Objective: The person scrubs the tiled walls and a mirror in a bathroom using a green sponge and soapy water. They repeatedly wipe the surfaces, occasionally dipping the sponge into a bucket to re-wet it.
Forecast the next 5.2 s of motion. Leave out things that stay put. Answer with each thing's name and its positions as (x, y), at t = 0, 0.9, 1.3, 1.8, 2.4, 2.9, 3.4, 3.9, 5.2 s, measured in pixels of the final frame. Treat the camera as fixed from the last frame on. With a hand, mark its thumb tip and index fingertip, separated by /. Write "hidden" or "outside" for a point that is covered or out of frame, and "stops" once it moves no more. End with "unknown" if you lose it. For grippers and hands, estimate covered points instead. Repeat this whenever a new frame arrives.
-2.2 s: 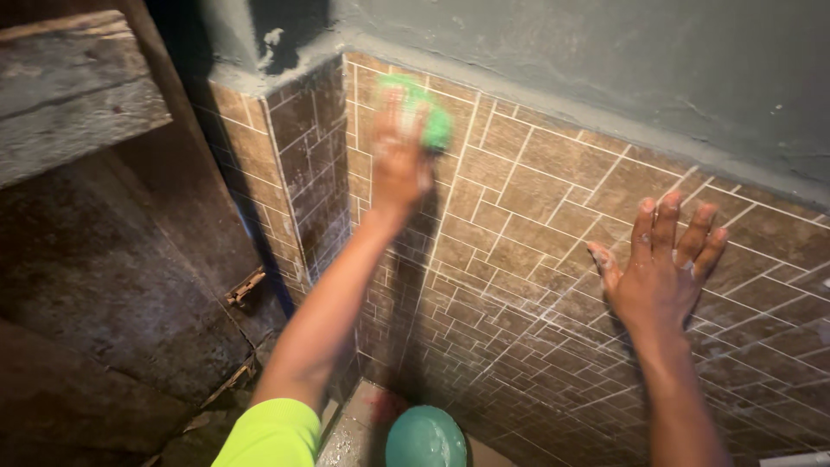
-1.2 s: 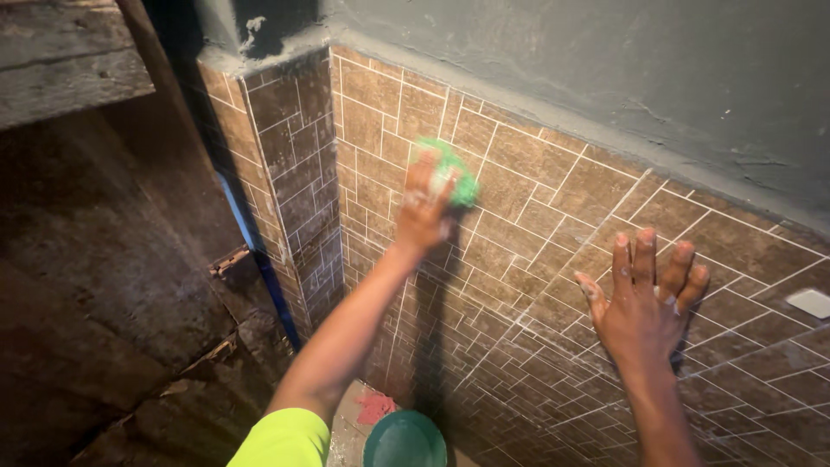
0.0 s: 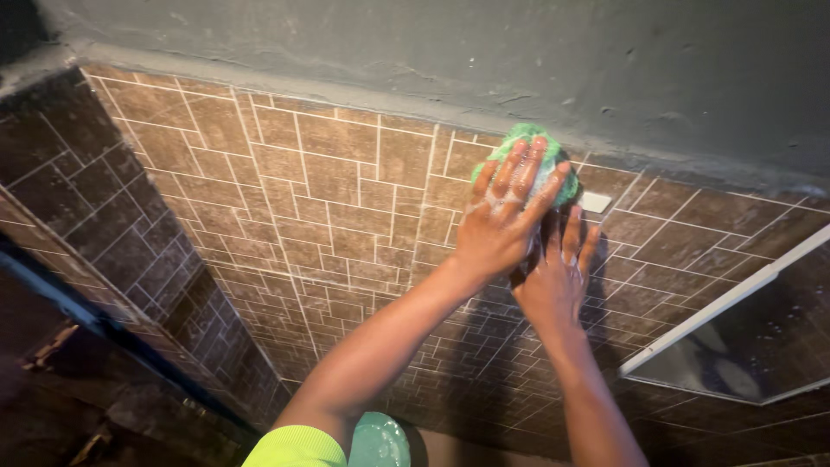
green mesh sponge: (527, 165) (667, 172) (742, 221) (661, 242) (503, 227) (333, 204) (175, 187) (174, 196) (300, 239)
left hand: (543, 204)/(567, 163) (661, 221)/(718, 189) (732, 269)/(797, 246) (638, 276)/(694, 254) (500, 251)/(530, 226) (339, 227)/(340, 193) (205, 208)/(156, 172) (216, 204)/(163, 181) (330, 248)/(297, 228)
right hand: (510, 259)/(533, 212) (561, 289)/(576, 261) (575, 299)/(605, 261) (608, 320)/(617, 309) (539, 278)/(572, 243) (460, 274)/(503, 234) (450, 278)/(511, 255) (331, 253)/(336, 209) (348, 259)/(327, 225)

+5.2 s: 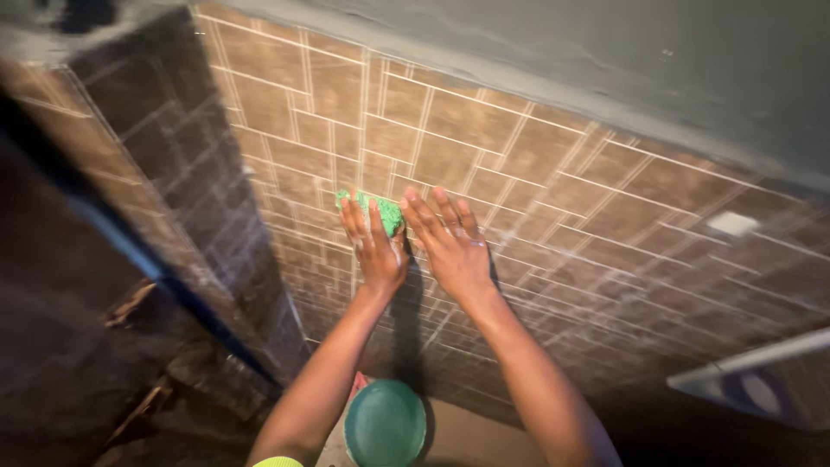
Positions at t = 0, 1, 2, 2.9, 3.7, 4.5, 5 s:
green mesh sponge: (372, 213) (611, 256) (736, 307) (679, 279) (395, 193) (283, 217) (290, 221)
left hand: (401, 224)/(373, 201) (608, 279)/(642, 257) (707, 325)/(753, 314) (650, 300)/(689, 283) (384, 213)/(395, 179) (281, 242)/(268, 204) (303, 242)/(274, 216)
right hand: (420, 239)/(406, 201) (651, 298)/(673, 279) (698, 357)/(709, 347) (684, 313)/(724, 293) (512, 261)/(560, 222) (387, 252)/(412, 212) (368, 276)/(372, 233)

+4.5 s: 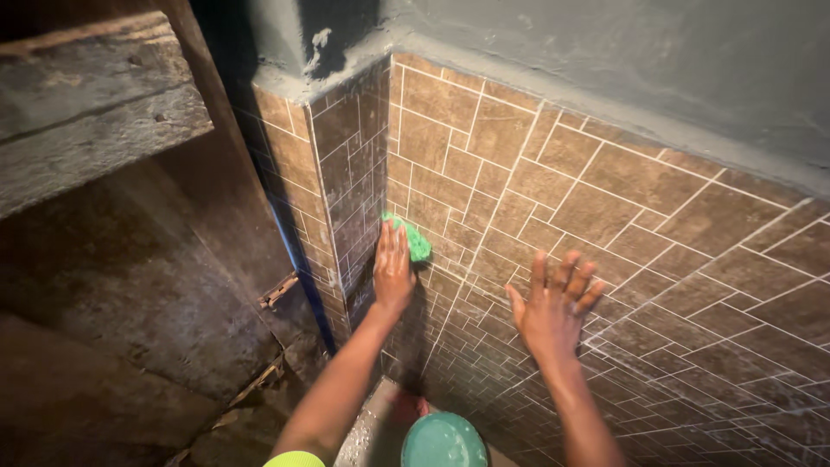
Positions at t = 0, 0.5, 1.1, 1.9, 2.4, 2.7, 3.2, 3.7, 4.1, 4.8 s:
green mesh sponge: (409, 239) (413, 243) (493, 270) (446, 265) (609, 322) (682, 344) outside outside outside (786, 406)
left hand: (401, 261)/(401, 225) (420, 264)/(400, 236) (479, 291)/(488, 258) (463, 282)/(434, 260) (619, 356)/(630, 319) (683, 370)/(720, 352) outside outside outside (739, 411)/(787, 403)
right hand: (505, 288)/(545, 253) (482, 308)/(494, 267) (561, 310)/(577, 276) (570, 337)/(592, 302) (648, 362)/(680, 327) (731, 395)/(782, 362) (822, 464)/outside outside outside (783, 432)/outside

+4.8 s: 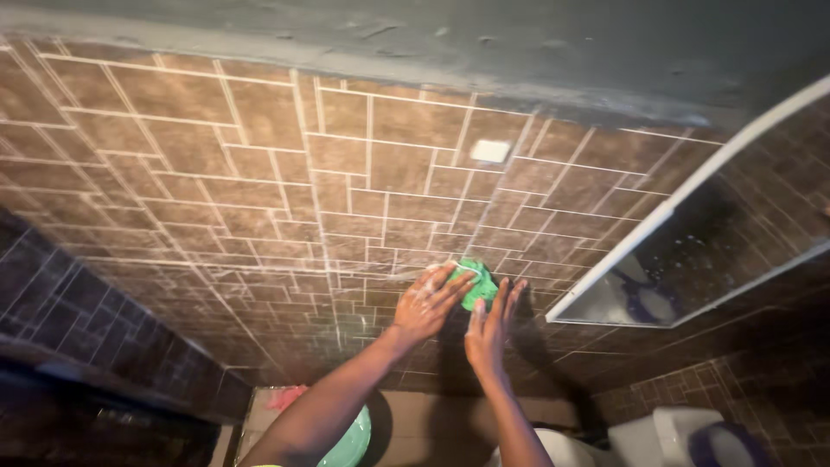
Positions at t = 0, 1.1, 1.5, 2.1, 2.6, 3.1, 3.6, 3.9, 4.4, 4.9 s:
green mesh sponge: (472, 283) (34, 219) outside (89, 88) (358, 116) (517, 127) (626, 138) (668, 155) (449, 119) (61, 100)
left hand: (447, 301)/(470, 280) (51, 251)/outside outside (162, 144)/(114, 97) (393, 163)/(384, 129) (535, 175)/(550, 151) (624, 199)/(657, 173) (662, 216)/(686, 197) (454, 176)/(470, 150) (107, 153)/(105, 123)
right hand: (478, 303)/(509, 281) (232, 321)/(241, 267) (149, 251)/(128, 188) (220, 200)/(187, 128) (419, 196)/(420, 151) (535, 220)/(577, 162) (530, 239)/(559, 202) (529, 248)/(544, 224) (428, 212)/(478, 156) (238, 206)/(269, 133)

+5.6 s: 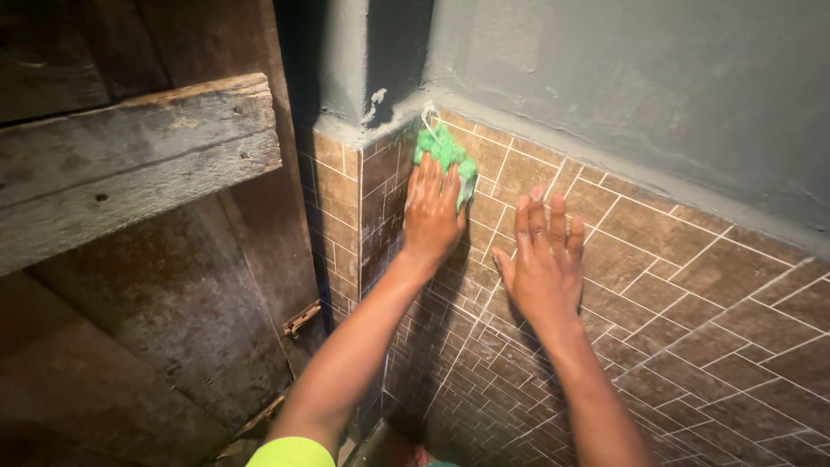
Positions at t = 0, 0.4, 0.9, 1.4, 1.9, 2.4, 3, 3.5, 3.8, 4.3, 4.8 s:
green mesh sponge: (445, 156) (429, 244) (414, 277) (490, 255) (527, 195) (705, 256) (804, 262) outside outside outside (633, 236)
left hand: (458, 203)/(454, 167) (442, 272)/(434, 252) (429, 302)/(418, 278) (504, 284)/(505, 263) (558, 222)/(541, 187) (683, 298)/(735, 274) (827, 311)/outside outside outside outside (630, 269)/(661, 249)
right hand: (493, 251)/(523, 201) (467, 285)/(484, 243) (454, 333)/(460, 293) (539, 308)/(560, 276) (727, 418)/(737, 417) (792, 372)/outside outside outside outside outside (788, 368)/outside

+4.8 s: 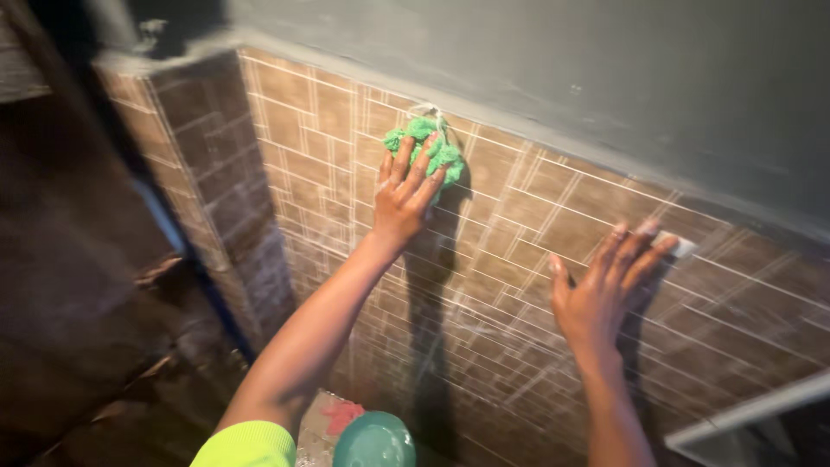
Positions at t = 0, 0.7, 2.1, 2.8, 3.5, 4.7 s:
green mesh sponge: (424, 150) (281, 140) (671, 294) (728, 369) (469, 226) (260, 102)
left hand: (429, 184)/(445, 161) (304, 170)/(290, 134) (663, 333)/(694, 316) (709, 403)/(759, 395) (473, 258)/(488, 238) (272, 138)/(272, 122)
right hand: (552, 259)/(625, 225) (432, 243)/(490, 205) (643, 371)/(692, 333) (684, 423)/(740, 412) (532, 311)/(589, 282) (343, 243)/(363, 198)

